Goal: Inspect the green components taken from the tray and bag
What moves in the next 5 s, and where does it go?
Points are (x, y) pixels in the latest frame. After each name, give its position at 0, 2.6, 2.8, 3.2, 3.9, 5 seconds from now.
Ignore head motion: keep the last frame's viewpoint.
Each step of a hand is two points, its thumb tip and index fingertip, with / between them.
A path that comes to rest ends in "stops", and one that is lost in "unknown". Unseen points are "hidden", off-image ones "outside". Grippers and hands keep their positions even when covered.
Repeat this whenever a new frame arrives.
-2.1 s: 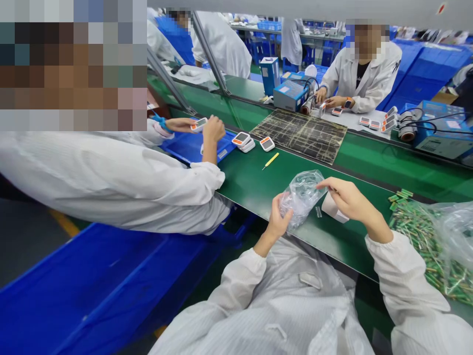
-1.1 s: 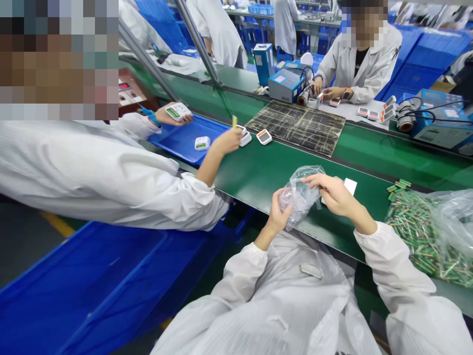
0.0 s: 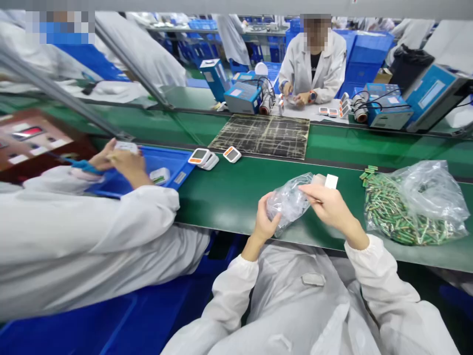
small clear plastic bag of wrappers: (290, 201) (317, 188) (318, 190) (329, 195) stops
green battery pair: hidden hidden hidden (360, 171) (336, 194) (348, 192)
left hand: (281, 211)/(270, 193) (306, 197)/(304, 180) (306, 198)/(303, 177) (320, 201)/(321, 198) (333, 187)/(331, 202) (345, 191)/(343, 204)
right hand: (314, 195)/(302, 191) (374, 168)/(370, 169) (373, 168)/(371, 170) (354, 172)/(356, 165) (353, 210)/(345, 214) (353, 206)/(351, 207)

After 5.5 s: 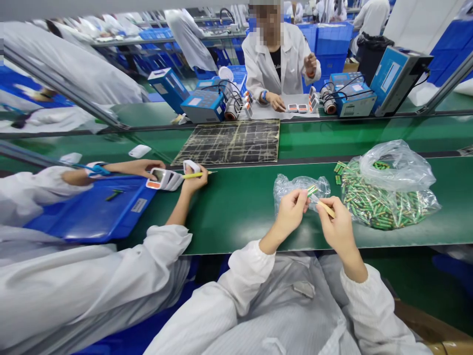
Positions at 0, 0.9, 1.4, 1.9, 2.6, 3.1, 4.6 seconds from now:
yellow craft knife: (325, 207) (327, 204) hidden hidden hidden hidden (380, 185)
green battery pair: (312, 190) (316, 194) (329, 212) (397, 150) hidden hidden hidden
left hand: (306, 189)/(308, 204) (317, 197)/(309, 210) (331, 213)/(315, 219) (400, 156)/(384, 159) (376, 174)/(378, 177) (383, 156)/(378, 157) (380, 177)/(361, 177)
right hand: (317, 206)/(318, 204) (321, 205)/(325, 204) (382, 184)/(387, 187) (387, 213)/(385, 214) (385, 218)/(382, 217) (384, 217)/(381, 216) (386, 187)/(380, 190)

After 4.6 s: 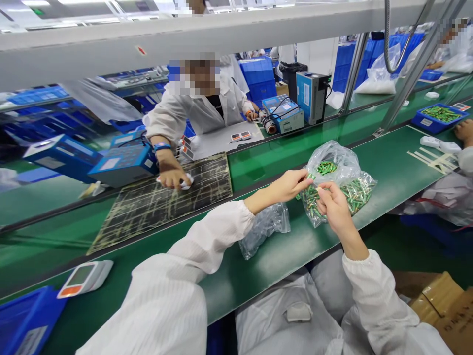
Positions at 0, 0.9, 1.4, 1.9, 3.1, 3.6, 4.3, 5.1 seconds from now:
yellow craft knife: (316, 186) (385, 184) hidden hidden hidden (317, 194) (319, 200) (320, 200)
green battery pair: (310, 177) (325, 181) hidden hidden hidden hidden hidden hidden
green battery pair: hidden hidden hidden hidden (288, 185) (311, 184) (318, 191) (319, 192)
left hand: (314, 180)/(301, 185) (326, 180)/(314, 190) unknown
right hand: (318, 188)/(319, 190) (380, 183)/(377, 193) (346, 201)/(340, 207) (345, 203)/(339, 208) (339, 202)/(338, 207) (319, 195)/(316, 205) (323, 200)/(320, 210) (326, 201)/(324, 211)

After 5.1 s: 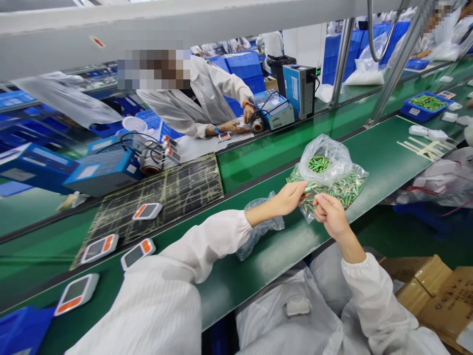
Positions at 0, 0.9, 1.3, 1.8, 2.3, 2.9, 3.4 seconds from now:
left hand: (308, 182)/(302, 197) (308, 183)/(299, 198) (310, 185)/(300, 200) (312, 190)/(301, 202) (312, 192)/(300, 203) (319, 195)/(306, 206) (321, 209)/(305, 216)
right hand: (317, 196)/(316, 205) (319, 197)/(319, 207) (320, 197)/(320, 208) (320, 199)/(320, 210) (324, 198)/(325, 211) (321, 199)/(319, 212) (335, 189)/(337, 203)

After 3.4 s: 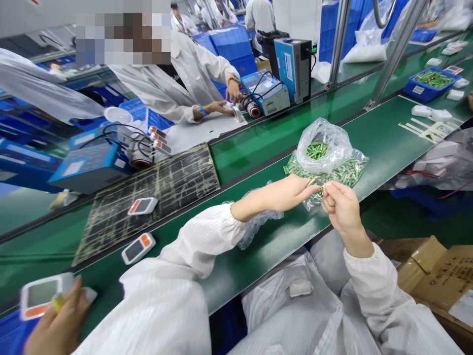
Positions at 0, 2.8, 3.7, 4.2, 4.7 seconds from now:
green battery pair: (313, 181) hidden hidden hidden (156, 159)
left hand: (320, 197)/(304, 204) (291, 149)/(280, 165) (213, 150)/(225, 168) (222, 165)/(222, 172) (140, 162)/(178, 185)
right hand: (335, 175)/(337, 190) (279, 155)/(292, 158) unknown

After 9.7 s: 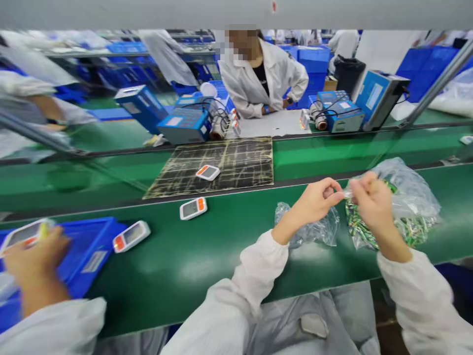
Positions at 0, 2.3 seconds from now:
green battery pair: (347, 194) (286, 154)
left hand: (347, 190)/(340, 196) (284, 150)/(285, 171)
right hand: (351, 182)/(360, 193) (305, 166)/(305, 175)

